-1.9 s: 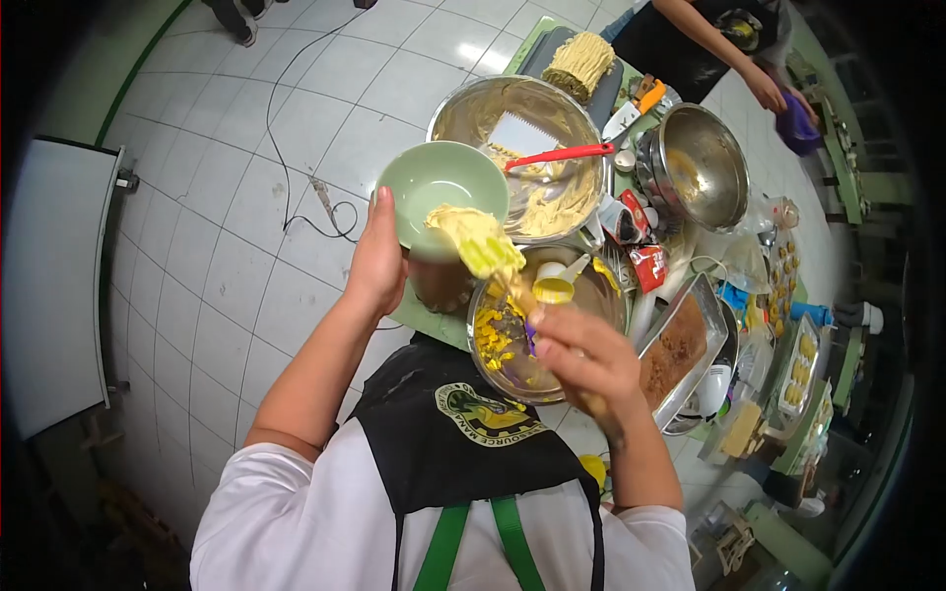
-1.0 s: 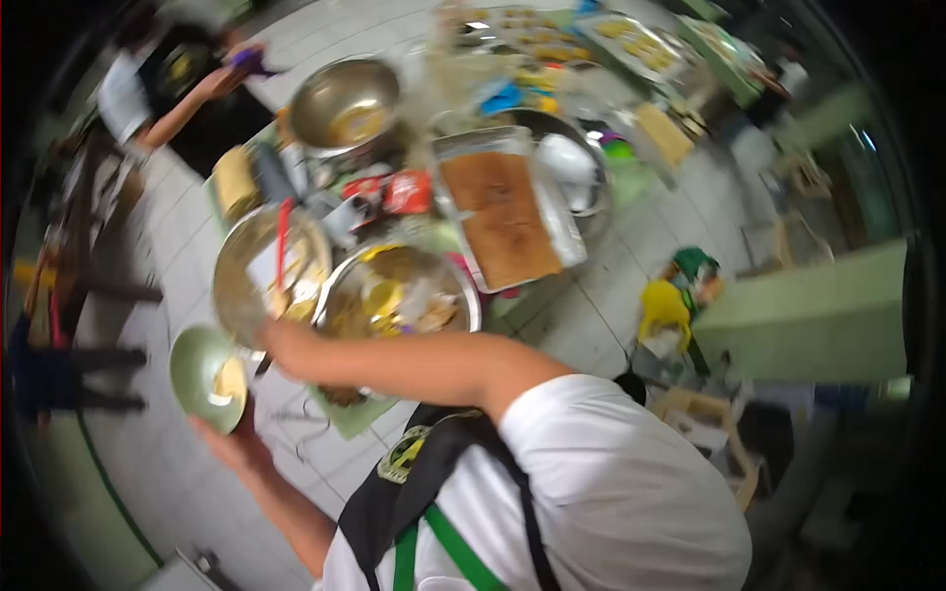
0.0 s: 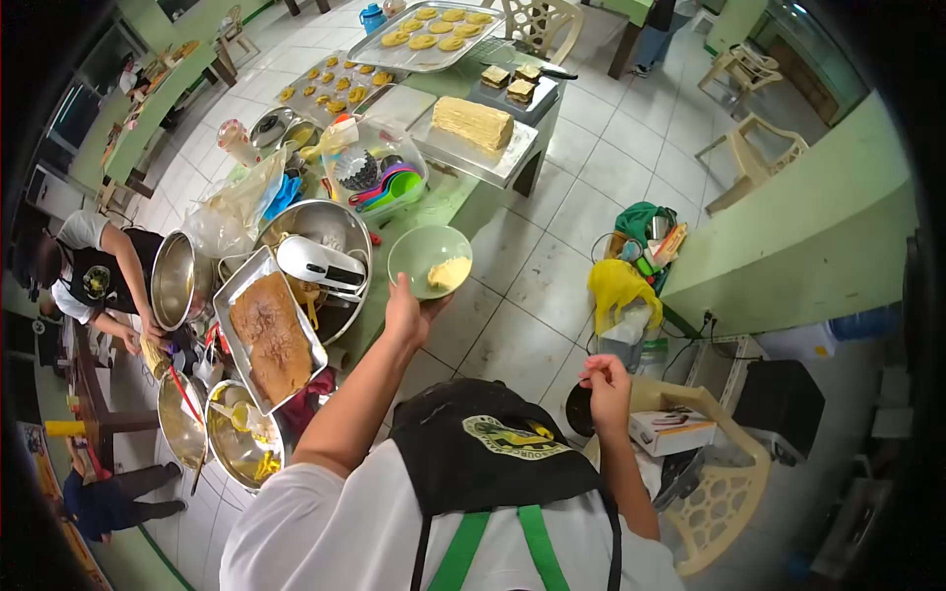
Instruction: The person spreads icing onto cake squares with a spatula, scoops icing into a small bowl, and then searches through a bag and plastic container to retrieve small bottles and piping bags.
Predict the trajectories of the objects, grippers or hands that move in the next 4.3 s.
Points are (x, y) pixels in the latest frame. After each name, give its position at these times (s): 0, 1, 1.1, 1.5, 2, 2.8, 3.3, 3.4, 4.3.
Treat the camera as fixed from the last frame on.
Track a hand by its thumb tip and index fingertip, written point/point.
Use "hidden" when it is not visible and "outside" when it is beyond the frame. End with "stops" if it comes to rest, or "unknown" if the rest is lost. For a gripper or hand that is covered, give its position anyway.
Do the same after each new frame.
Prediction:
small green bowl: (430, 262) (403, 237) (403, 237) (403, 237) hidden hidden hidden hidden hidden
left hand: (398, 272)/(405, 267) (483, 316)/(485, 316) (488, 343)/(488, 344) (535, 314)/(528, 314) (615, 278)/(613, 276) (658, 279)/(655, 278) (667, 275)/(668, 274) (669, 275)/(670, 271) (678, 268)/(670, 261)
right hand: (592, 371)/(586, 362) (562, 379)/(560, 371) (557, 391)/(555, 386) (593, 371)/(596, 374) (657, 291)/(656, 293) (640, 286)/(642, 287) (652, 289)/(648, 293) (650, 289)/(646, 293) (669, 276)/(663, 270)

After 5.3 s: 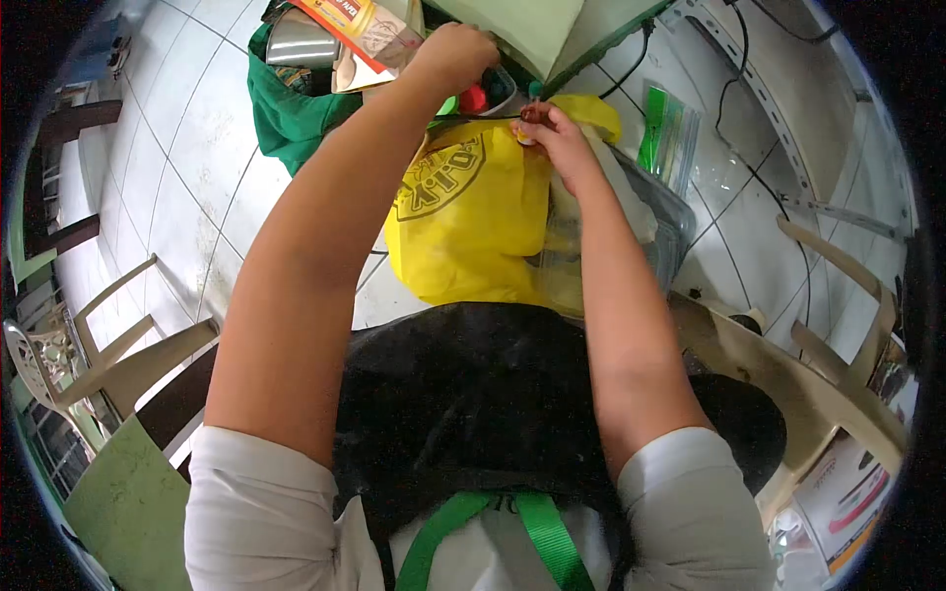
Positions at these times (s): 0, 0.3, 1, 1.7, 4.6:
small bottle of amber liquid: (529, 123) (537, 130) (535, 114) (547, 125) (545, 167)
small bottle of dark green liquid: hidden (487, 71) (502, 94) (517, 106) (521, 150)
left hand: (478, 70)/(484, 66) (488, 50)/(486, 40) (509, 43)/(473, 49) (455, 52)/(452, 48) (481, 57)/(461, 48)
right hand: (520, 122)/(522, 111) (530, 129)/(529, 120) (523, 105)/(515, 90) (526, 125)/(528, 106) (527, 163)/(529, 147)

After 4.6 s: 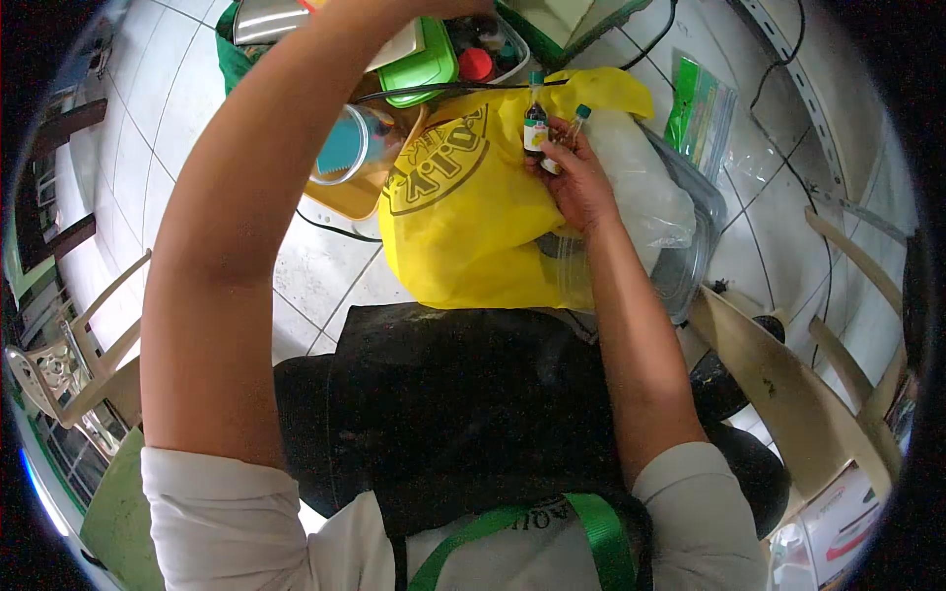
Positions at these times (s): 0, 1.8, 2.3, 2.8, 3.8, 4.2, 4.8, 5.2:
small bottle of amber liquid: (563, 145) (562, 142) hidden hidden (561, 141) (553, 114) (539, 72) (525, 39)
small bottle of dark green liquid: (535, 124) (533, 125) hidden hidden (533, 123) (521, 97) (501, 57) (482, 25)
left hand: (485, 16)/(460, 6) outside unknown

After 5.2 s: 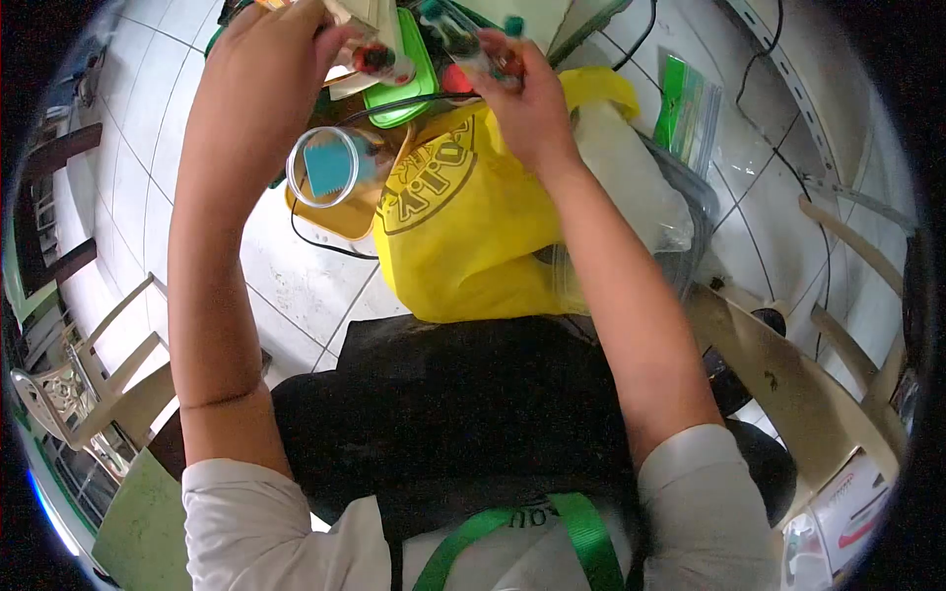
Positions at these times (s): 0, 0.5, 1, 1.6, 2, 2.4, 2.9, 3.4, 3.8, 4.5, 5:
small bottle of amber liquid: (504, 52) (438, 18) hidden hidden hidden hidden hidden hidden hidden hidden hidden
small bottle of dark green liquid: (461, 41) (420, 12) hidden hidden hidden hidden hidden hidden hidden hidden hidden
small bottle of red liquid: (377, 61) (327, 130) (357, 164) (736, 127) (658, 232) (649, 237) (651, 239) (649, 231) (639, 225) (540, 275) (498, 328)
translucent piping bag: hidden hidden hidden hidden (586, 278) (585, 277) (600, 278) (596, 281) (603, 308) (534, 338) (504, 363)
yellow tote bag: (463, 211) (463, 211) (463, 211) (463, 211) (463, 211) (463, 211) (463, 211) (463, 211) (463, 211) (471, 266) (540, 513)
left hand: (329, 40)/(321, 31) (275, 114)/(261, 113) (319, 168)/(309, 154) (620, 300)/(632, 288) (597, 224)/(598, 209) (589, 291)/(601, 278) (593, 292)/(611, 281) (607, 285)/(618, 269) (646, 354)/(648, 333) (418, 308)/(410, 298) (317, 175)/(319, 166)
right hand: (470, 77)/(484, 39) (426, 32)/(439, 9) (410, 132)/(396, 94) (699, 118)/(711, 131) (630, 227)/(643, 234) (619, 231)/(634, 238) (621, 232)/(636, 240) (619, 225)/(631, 229) (620, 236)/(625, 237) (560, 297)/(536, 250) (516, 339)/(497, 326)

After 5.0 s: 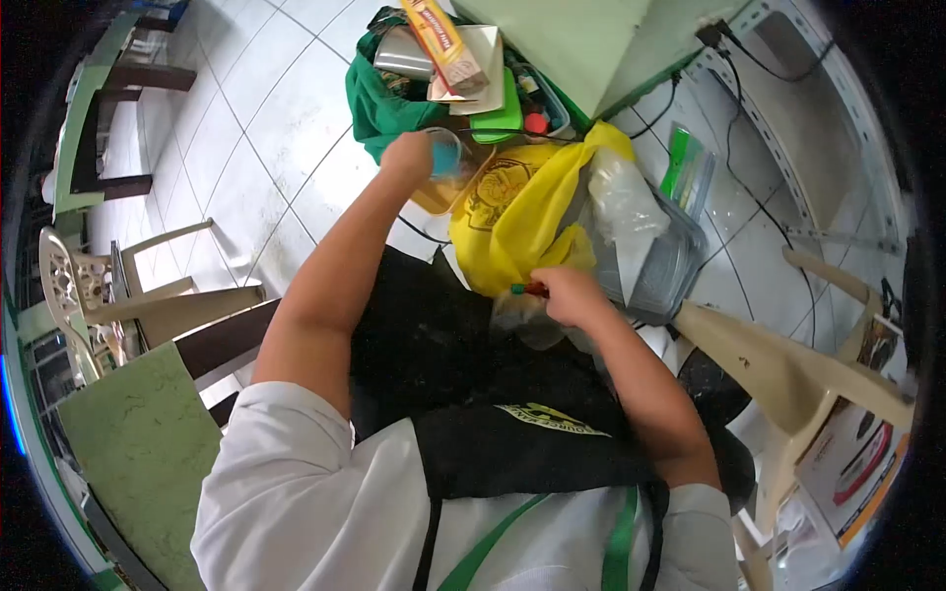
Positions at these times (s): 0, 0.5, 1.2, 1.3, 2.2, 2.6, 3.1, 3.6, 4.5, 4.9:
small bottle of red liquid: (535, 290) (570, 205) hidden hidden hidden hidden hidden hidden hidden hidden
translucent piping bag: (535, 318) (531, 238) hidden hidden hidden hidden (710, 194) (704, 198) (746, 186) (751, 264)
clear plastic wafer jar: (445, 155) (442, 156) (663, 65) (723, 66) (777, 134) (788, 70) (653, 73) (647, 74) (674, 67) (731, 112)
left hand: (435, 156)/(436, 152) (457, 187)/(452, 186) (404, 403)/(512, 471) (439, 555)/outside (771, 563)/(855, 448) (843, 378)/(852, 333) (753, 135)/(747, 62) (745, 137)/(755, 76) unknown
right hand: (547, 300)/(534, 288) (551, 224)/(545, 203) (711, 2)/outside outside (851, 149)/(764, 30) (865, 166)/(775, 38) (809, 125)/(728, 39) (801, 120)/(723, 44) (803, 123)/(723, 39) (825, 137)/(753, 36)

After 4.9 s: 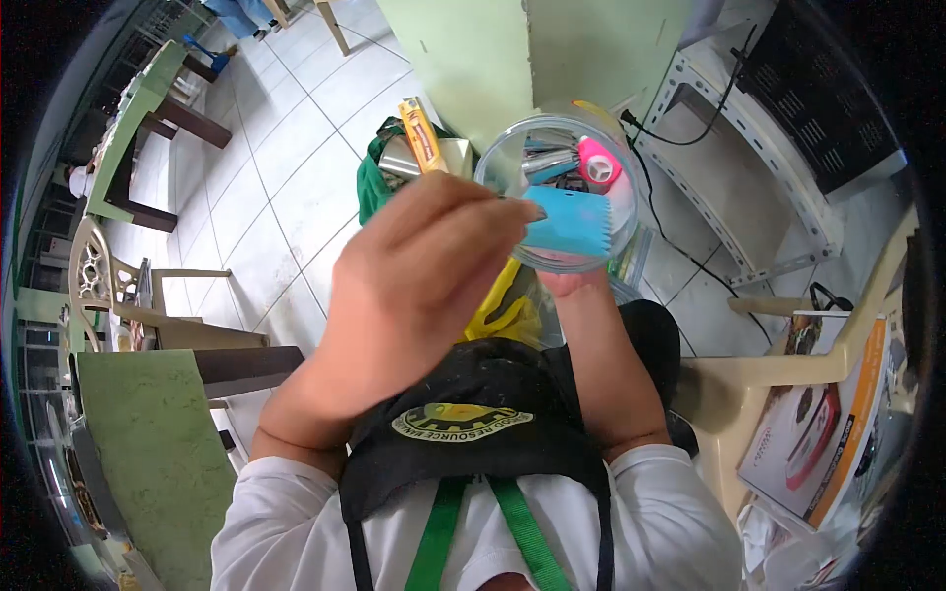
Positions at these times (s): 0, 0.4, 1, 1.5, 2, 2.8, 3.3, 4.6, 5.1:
translucent piping bag: (576, 270) hidden hidden hidden hidden hidden hidden (580, 239) (630, 190)
clear plastic wafer jar: (562, 185) (577, 196) (555, 210) (583, 214) (614, 232) (626, 156) (585, 218) (548, 172) (493, 180)
left hand: (496, 244)/(519, 208) (548, 278)/(576, 229) (522, 262)/(580, 188) (570, 297)/(613, 244) (588, 342)/(611, 271) (519, 300)/(527, 252) (583, 278)/(577, 229) (544, 194)/(570, 163) (469, 193)/(495, 159)
right hand: (632, 174)/(562, 133) (615, 175)/(551, 142) (655, 200)/(582, 136) (626, 207)/(575, 158) (611, 207)/(558, 166) (629, 200)/(578, 155) (638, 177)/(569, 132) (650, 193)/(588, 142) (584, 191)/(590, 164)

